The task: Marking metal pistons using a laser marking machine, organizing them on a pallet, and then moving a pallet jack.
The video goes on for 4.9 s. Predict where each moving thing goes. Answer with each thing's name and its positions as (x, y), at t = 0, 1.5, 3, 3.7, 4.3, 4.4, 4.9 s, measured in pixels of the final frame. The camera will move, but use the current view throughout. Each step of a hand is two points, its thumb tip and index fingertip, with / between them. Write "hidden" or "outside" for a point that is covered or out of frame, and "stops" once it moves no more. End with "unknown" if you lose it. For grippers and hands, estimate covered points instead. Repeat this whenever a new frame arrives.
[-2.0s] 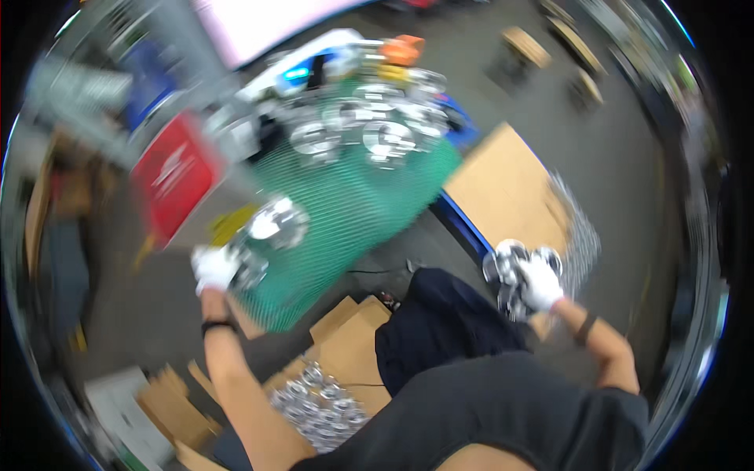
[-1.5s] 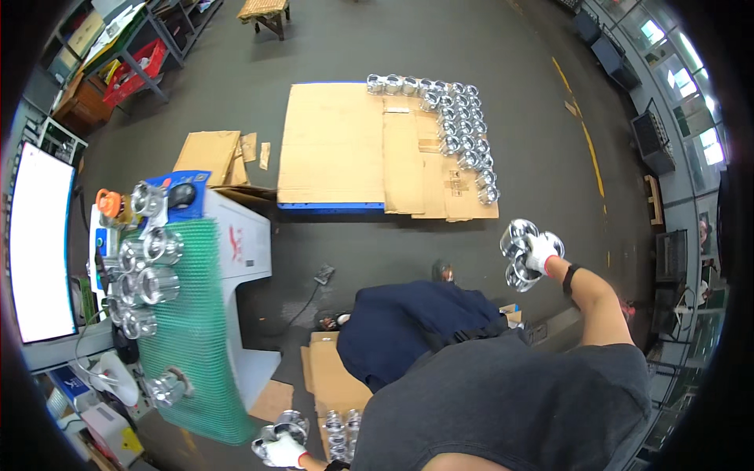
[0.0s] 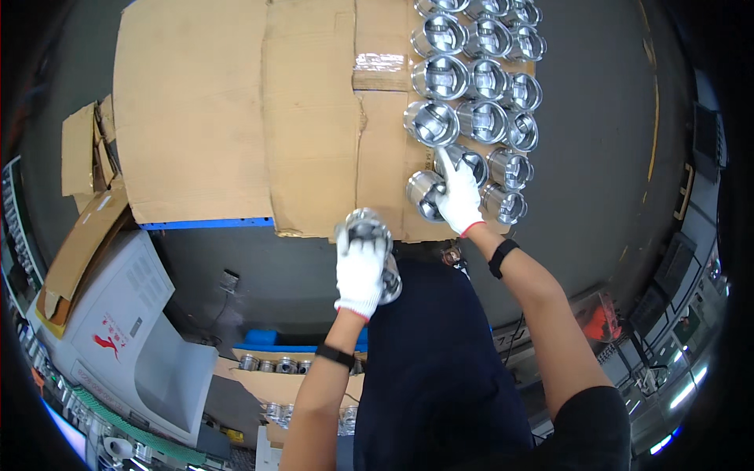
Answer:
bunch of three metal pistons: (441, 162) (471, 228) hidden hidden hidden hidden hidden
shiny metal piston: (144, 453) (144, 453) (144, 453) (144, 453) (144, 453) (144, 453) (165, 469)
shiny metal piston: hidden hidden (67, 368) outside (164, 465) (156, 449) (138, 441)
left hand: (379, 251)/(378, 239) (447, 406)/(454, 400) (213, 463)/(213, 455) outside outside/(172, 464) (156, 463)/(158, 461) (159, 467)/(162, 464)
right hand: (442, 189)/(443, 150) (522, 254)/(519, 242) (72, 374)/(67, 370) outside (152, 465)/(150, 447) (143, 449)/(149, 441) (142, 450)/(130, 437)

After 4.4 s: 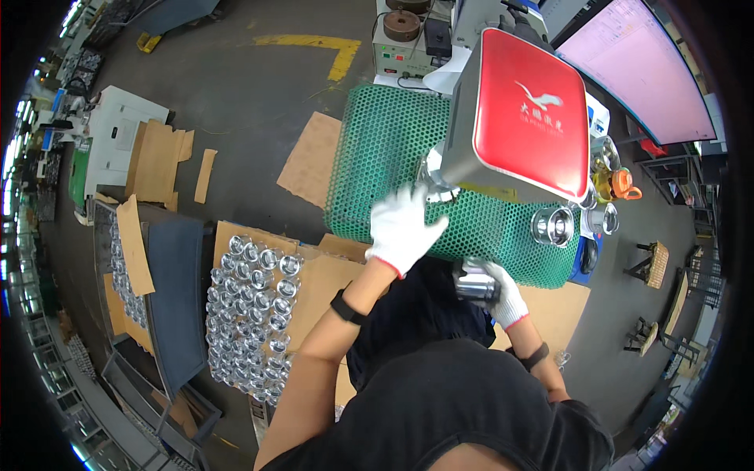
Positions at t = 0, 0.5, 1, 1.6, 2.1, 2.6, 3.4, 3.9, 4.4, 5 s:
shiny metal piston: (437, 167) (390, 174) (315, 346) (358, 303) (419, 318) (368, 264) (385, 178) (395, 125) stops
shiny metal piston: (475, 283) (472, 200) (443, 169) (448, 174) stops
shiny metal piston: (553, 226) (553, 226) (553, 226) (553, 226) (553, 226) (553, 226) (553, 226) (553, 226) (314, 334) (474, 276)
left hand: (444, 217)/(423, 192) (404, 166)/(390, 158) (300, 337)/(310, 330) (363, 305)/(338, 276) (428, 343)/(402, 291) (358, 329)/(316, 300) (363, 285)/(353, 263) (376, 292)/(367, 268) (306, 323)/(314, 298) (444, 245)/(432, 231)
right hand: (491, 263)/(477, 261) (467, 200)/(479, 175) (431, 179)/(440, 138) (457, 219)/(466, 196) (445, 281)/(425, 292) (370, 266)/(378, 251) (412, 281)/(415, 273) (534, 223)/(545, 225) (336, 358)/(319, 336) (492, 261)/(477, 252)

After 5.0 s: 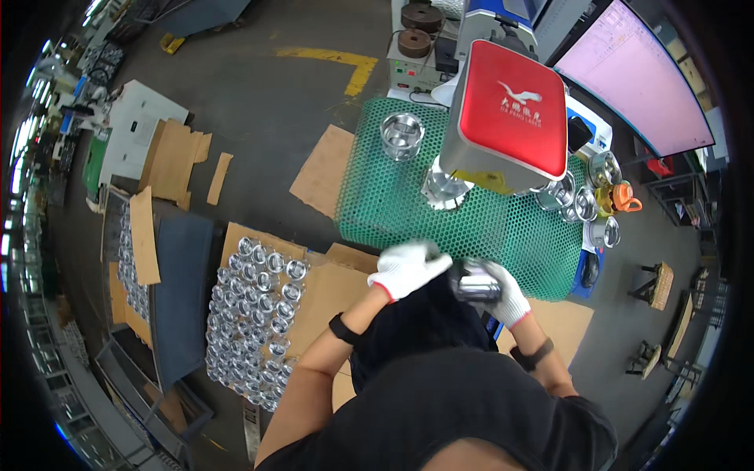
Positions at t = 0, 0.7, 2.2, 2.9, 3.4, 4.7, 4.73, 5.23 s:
shiny metal piston: (445, 180) (373, 232) (394, 304) (389, 175) stops
shiny metal piston: (475, 283) (455, 182) (454, 186) (454, 186) (454, 186) (454, 186) (452, 186) (410, 189)
shiny metal piston: (554, 192) (554, 192) (554, 192) (554, 192) (536, 176) (499, 290) (510, 293) (471, 191)
left hand: (447, 248)/(436, 236) (375, 232)/(355, 211) (365, 286)/(393, 287) (332, 287)/(349, 280) (384, 249)/(398, 247) (463, 238)/(452, 214) (468, 224)/(458, 195) (421, 201)/(390, 158)
right hand: (492, 267)/(479, 260) (452, 189)/(454, 181) (413, 296)/(410, 299) (393, 209)/(402, 206) (518, 189)/(521, 184) (512, 273)/(498, 269) (523, 276)/(510, 275) (471, 191)/(474, 177)

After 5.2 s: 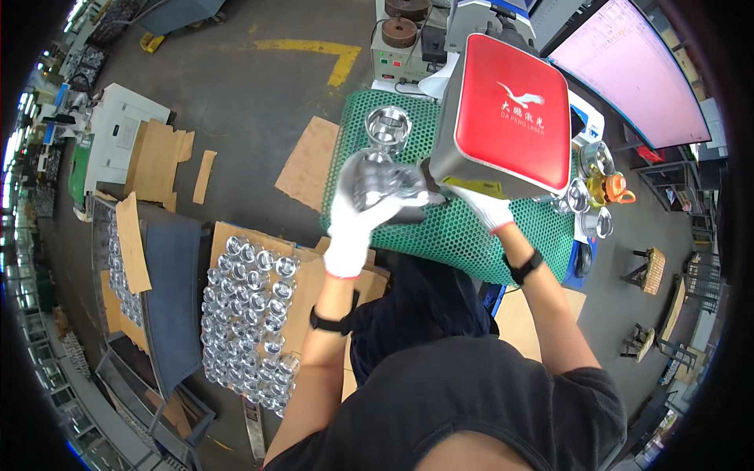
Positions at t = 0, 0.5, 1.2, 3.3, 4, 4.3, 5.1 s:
shiny metal piston: (389, 188) (294, 353) (358, 303) (401, 216) stops
shiny metal piston: (454, 184) (424, 176) (433, 183) (433, 183) (417, 159) (410, 148) (290, 358)
shiny metal piston: (571, 197) (571, 197) (571, 197) (343, 339) (519, 262) (481, 201) (428, 173)
left hand: (400, 201)/(367, 156) (280, 348)/(280, 338) (335, 296)/(354, 287) (295, 294)/(327, 278) (449, 192)/(445, 164) (438, 174)/(402, 123) (275, 347)/(284, 340)
right hand: (454, 182)/(457, 167) (413, 180)/(420, 140) (422, 286)/(430, 260) (384, 311)/(371, 298) (542, 244)/(521, 244) (486, 190)/(491, 177) (416, 165)/(429, 136)

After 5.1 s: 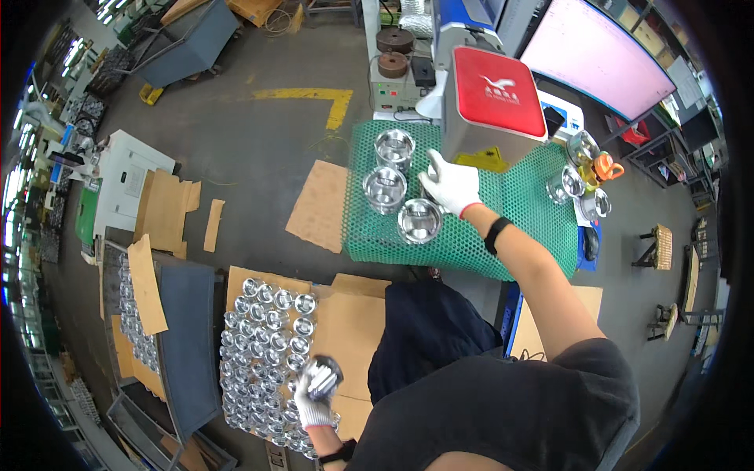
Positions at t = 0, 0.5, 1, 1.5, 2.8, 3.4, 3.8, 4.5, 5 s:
shiny metal piston: (320, 378) (388, 312) (492, 279) (561, 232) stops
shiny metal piston: (438, 180) (446, 182) (446, 182) (446, 182) (446, 182) (446, 182) (446, 182) (446, 182) (419, 156)
shiny metal piston: (565, 184) (565, 184) (565, 184) (565, 184) (396, 311) (499, 275) (493, 259) (509, 275) (500, 218)
left hand: (304, 368)/(312, 361) (369, 300)/(382, 292) (426, 288)/(432, 277) (386, 286)/(387, 283) (335, 306)/(359, 284) (498, 294)/(491, 275) (462, 221)/(493, 230) (506, 277)/(511, 241) (445, 170)/(414, 140)
right hand: (426, 175)/(435, 149) (457, 284)/(463, 258) (502, 282)/(493, 287) (566, 234)/(565, 234) (423, 306)/(404, 289) (518, 249)/(495, 250) (489, 287)/(492, 219) (533, 249)/(502, 250) (510, 194)/(500, 193)

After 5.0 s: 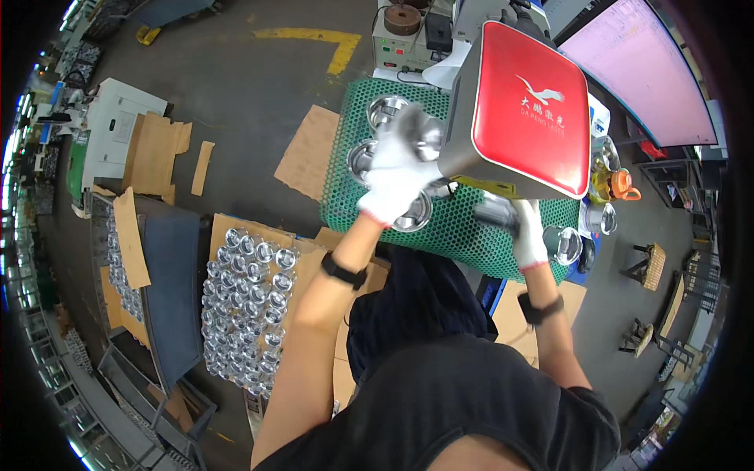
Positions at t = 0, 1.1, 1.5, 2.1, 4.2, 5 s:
shiny metal piston: (386, 115) (386, 115) (386, 115) (386, 115) (395, 118) (399, 354)
shiny metal piston: (365, 161) (365, 161) (365, 161) (365, 161) (374, 163) (391, 358)
shiny metal piston: (410, 211) (410, 211) (410, 211) (410, 211) (408, 205) (472, 435)
shiny metal piston: (562, 245) (562, 245) (562, 245) (562, 245) (436, 248) (464, 451)
shiny metal piston: (418, 139) (319, 299) (451, 328) (495, 312) (383, 247) (441, 436)
shiny metal piston: (498, 214) (445, 163) stops
left hand: (446, 162)/(416, 117) (314, 304)/(294, 278) (446, 354)/(462, 302) (487, 279)/(498, 300) (380, 141)/(393, 123) (395, 350)/(396, 338)
right hand: (515, 193)/(504, 187) (425, 198)/(447, 171) (473, 296)/(448, 298) (479, 327)/(489, 327) (398, 234)/(408, 218) (450, 435)/(458, 432)

